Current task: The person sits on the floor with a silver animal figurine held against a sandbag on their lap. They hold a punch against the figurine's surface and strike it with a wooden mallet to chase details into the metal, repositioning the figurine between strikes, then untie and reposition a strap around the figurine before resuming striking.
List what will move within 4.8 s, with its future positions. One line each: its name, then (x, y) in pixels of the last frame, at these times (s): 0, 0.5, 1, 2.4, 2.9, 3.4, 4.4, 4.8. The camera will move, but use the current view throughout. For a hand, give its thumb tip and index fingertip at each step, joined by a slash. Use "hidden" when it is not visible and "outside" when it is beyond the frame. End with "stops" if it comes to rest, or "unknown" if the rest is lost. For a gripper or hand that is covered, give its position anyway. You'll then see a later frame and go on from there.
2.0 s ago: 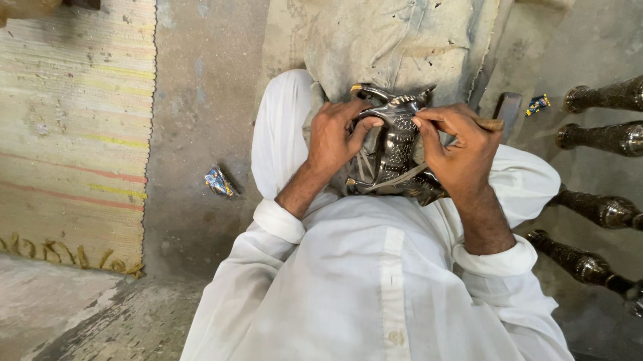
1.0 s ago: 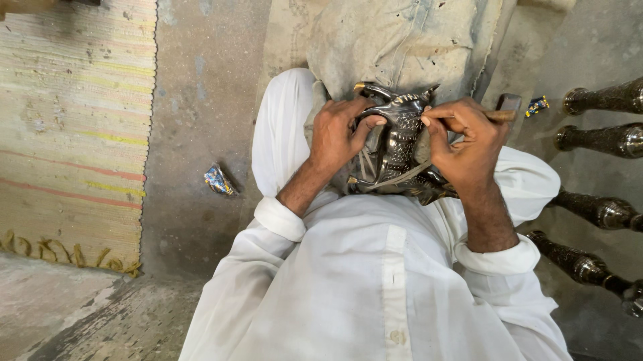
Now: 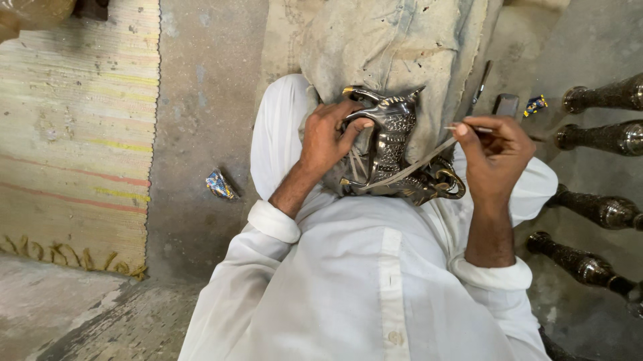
silver animal figurine: (390, 143) (385, 147) (384, 142) (376, 148) (398, 57) (405, 70) (413, 62) (409, 63)
wooden-handled punch: (492, 132) (474, 169) (468, 163) (482, 147) hidden hidden hidden (500, 113)
grey cord strap: (402, 174) (400, 173) (402, 169) (401, 152) (400, 83) (398, 100) (398, 122) (417, 122)
left hand: (369, 122)/(361, 109) (314, 87)/(318, 70) (313, 34)/(311, 9) (340, 174)/(335, 173) (356, 69)/(335, 87) (356, 95)/(333, 93) (375, 161)/(350, 130) (390, 134)/(388, 131)
right hand: (461, 125)/(468, 123) (446, 161)/(441, 170) (434, 148)/(439, 176) (462, 161)/(443, 175) (420, 130)/(438, 139) (387, 167)/(419, 147) (401, 162)/(418, 143) (465, 113)/(463, 129)

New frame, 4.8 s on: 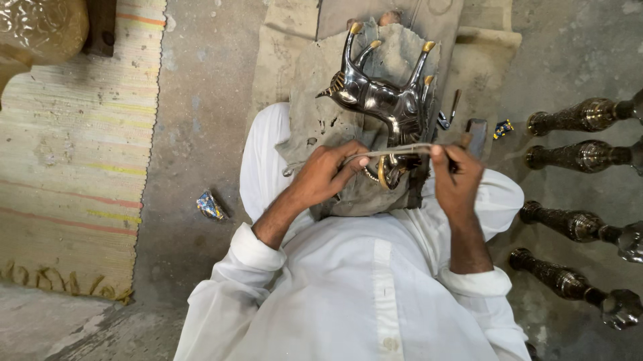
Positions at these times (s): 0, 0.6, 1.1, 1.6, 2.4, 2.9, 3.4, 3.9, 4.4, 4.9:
silver animal figurine: (382, 100) (382, 100) (383, 101) (388, 99) (387, 91) (386, 79) (397, 85) stops
wooden-handled punch: (464, 143) (451, 163) (444, 148) (451, 149) (452, 147) (450, 147) (444, 155) (357, 114) (353, 73) (438, 51)
grey cord strap: (392, 151) (386, 179) (330, 153) (352, 160) (353, 158) stops
left hand: (366, 162)/(365, 159) (347, 176)/(348, 175) (270, 101)/(270, 101) (337, 53)/(346, 52) (334, 73)/(339, 72) (337, 74)/(338, 71) (298, 77)/(300, 63) (343, 100)/(357, 101) (364, 92)/(361, 63) (431, 85)/(434, 53)
right hand: (433, 144)/(434, 157) (422, 174)/(428, 187) (414, 152)/(414, 146) (416, 153)/(418, 147) (414, 158)/(420, 148) (412, 156)/(417, 147) (439, 163)/(420, 179) (441, 133)/(415, 151) (421, 105)/(397, 101) (459, 122)/(449, 109)

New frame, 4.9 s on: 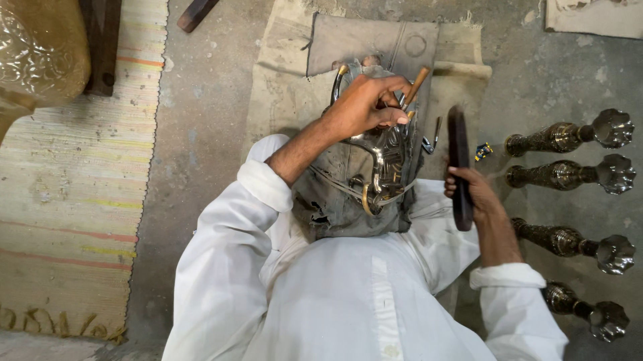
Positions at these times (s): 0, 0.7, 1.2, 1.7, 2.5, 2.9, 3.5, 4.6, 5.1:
wooden-handled punch: (413, 91) (414, 95) (400, 87) (417, 97) (436, 119) (421, 100) (406, 99) (433, 123) (417, 106)
dark wooden mallet: (459, 165) (505, 75) (481, 71) (515, 62) (514, 135) (509, 140) (481, 81) (544, 124) (508, 143)
left hand: (410, 121)/(410, 93) (411, 121)/(411, 96) (400, 118)/(395, 97) (413, 122)/(413, 100) (417, 138)/(429, 119) (414, 128)/(415, 103) (406, 122)/(404, 102) (415, 142)/(420, 126) (411, 131)/(412, 108)
right hand: (438, 151)/(428, 139) (528, 102)/(529, 69) (514, 95)/(510, 65) (531, 92)/(539, 68) (529, 168)/(537, 146) (503, 176)/(528, 158) (520, 111)/(520, 81) (525, 151)/(541, 136) (502, 173)/(527, 156)

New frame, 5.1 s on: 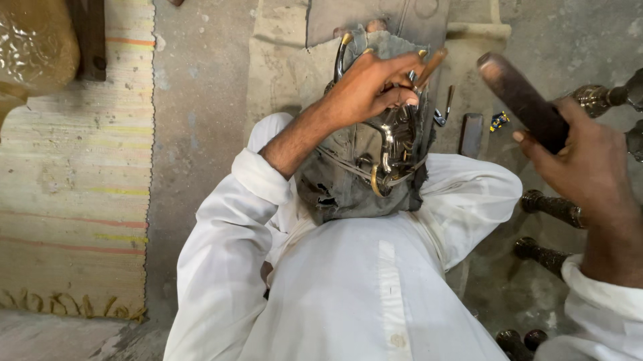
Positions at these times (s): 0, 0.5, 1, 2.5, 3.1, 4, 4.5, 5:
wooden-handled punch: (427, 71) (418, 71) (415, 70) (410, 76) (411, 78) (437, 105) (432, 97) (412, 82)
dark wooden mallet: (529, 108) (531, 37) (566, 31) (553, 33) (510, 53) (521, 111) (512, 101) (502, 68)
left hand: (420, 100)/(421, 74) (415, 98)/(411, 78) (417, 96)/(412, 74) (409, 101)/(404, 82) (410, 103)/(406, 84) (419, 124)/(426, 103) (415, 119)/(415, 100) (411, 109)/(408, 86)
right hand: (521, 142)/(550, 122) (543, 69)/(555, 48) (554, 76)/(557, 48) (542, 64)/(554, 34) (519, 90)/(535, 70) (544, 131)/(555, 118) (537, 127)/(551, 111) (529, 93)/(540, 65)

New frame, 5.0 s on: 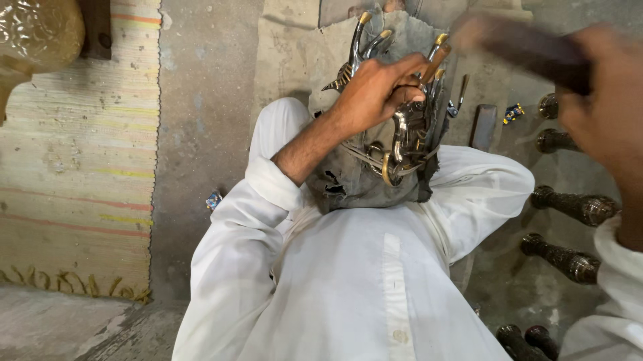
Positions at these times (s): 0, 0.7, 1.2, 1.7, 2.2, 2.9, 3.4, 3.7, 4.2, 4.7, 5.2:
wooden-handled punch: (432, 67) (439, 72) (454, 99) (449, 93) (431, 72) (427, 75) (448, 100) (448, 106) (423, 70) (449, 79) (431, 71)
dark wooden mallet: (532, 54) (547, 51) (545, 111) (544, 101) (548, 33) (529, 38) (571, 86) (541, 116) (525, 83) (546, 65) (550, 82)
left hand: (429, 96)/(428, 71) (432, 100)/(431, 76) (434, 115)/(440, 98) (433, 116)/(439, 93) (423, 98)/(421, 77) (425, 99)/(422, 77) (433, 120)/(434, 102) (429, 120)/(430, 106) (425, 96)/(417, 76) (439, 105)/(442, 78) (430, 96)/(428, 71)
right hand: (560, 82)/(576, 51) (585, 78)/(581, 44) (565, 126)/(578, 109) (571, 133)/(581, 115) (567, 65)/(572, 38) (561, 65)/(561, 33) (585, 118)/(586, 99) (562, 150)/(570, 123) (526, 115)/(547, 94) (572, 86)/(578, 66) (574, 107)/(581, 89)

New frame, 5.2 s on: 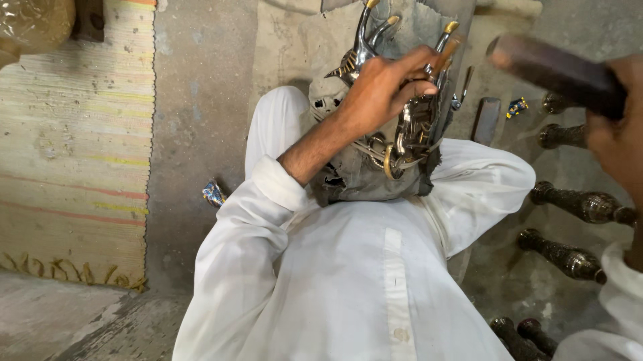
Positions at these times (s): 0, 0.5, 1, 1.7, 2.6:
wooden-handled punch: (442, 60) (424, 56) (423, 65) (456, 84) (428, 68)
dark wooden mallet: (565, 76) (511, 13) (530, 44) (555, 84) (529, 13)
left hand: (440, 87)/(439, 61) (428, 82)/(419, 59) (429, 89)/(419, 64) (440, 107)/(442, 85) (430, 94)/(420, 71)
right hand: (588, 103)/(597, 84) (572, 29)/(573, 4) (580, 40)/(571, 11) (585, 110)/(594, 92) (575, 29)/outside

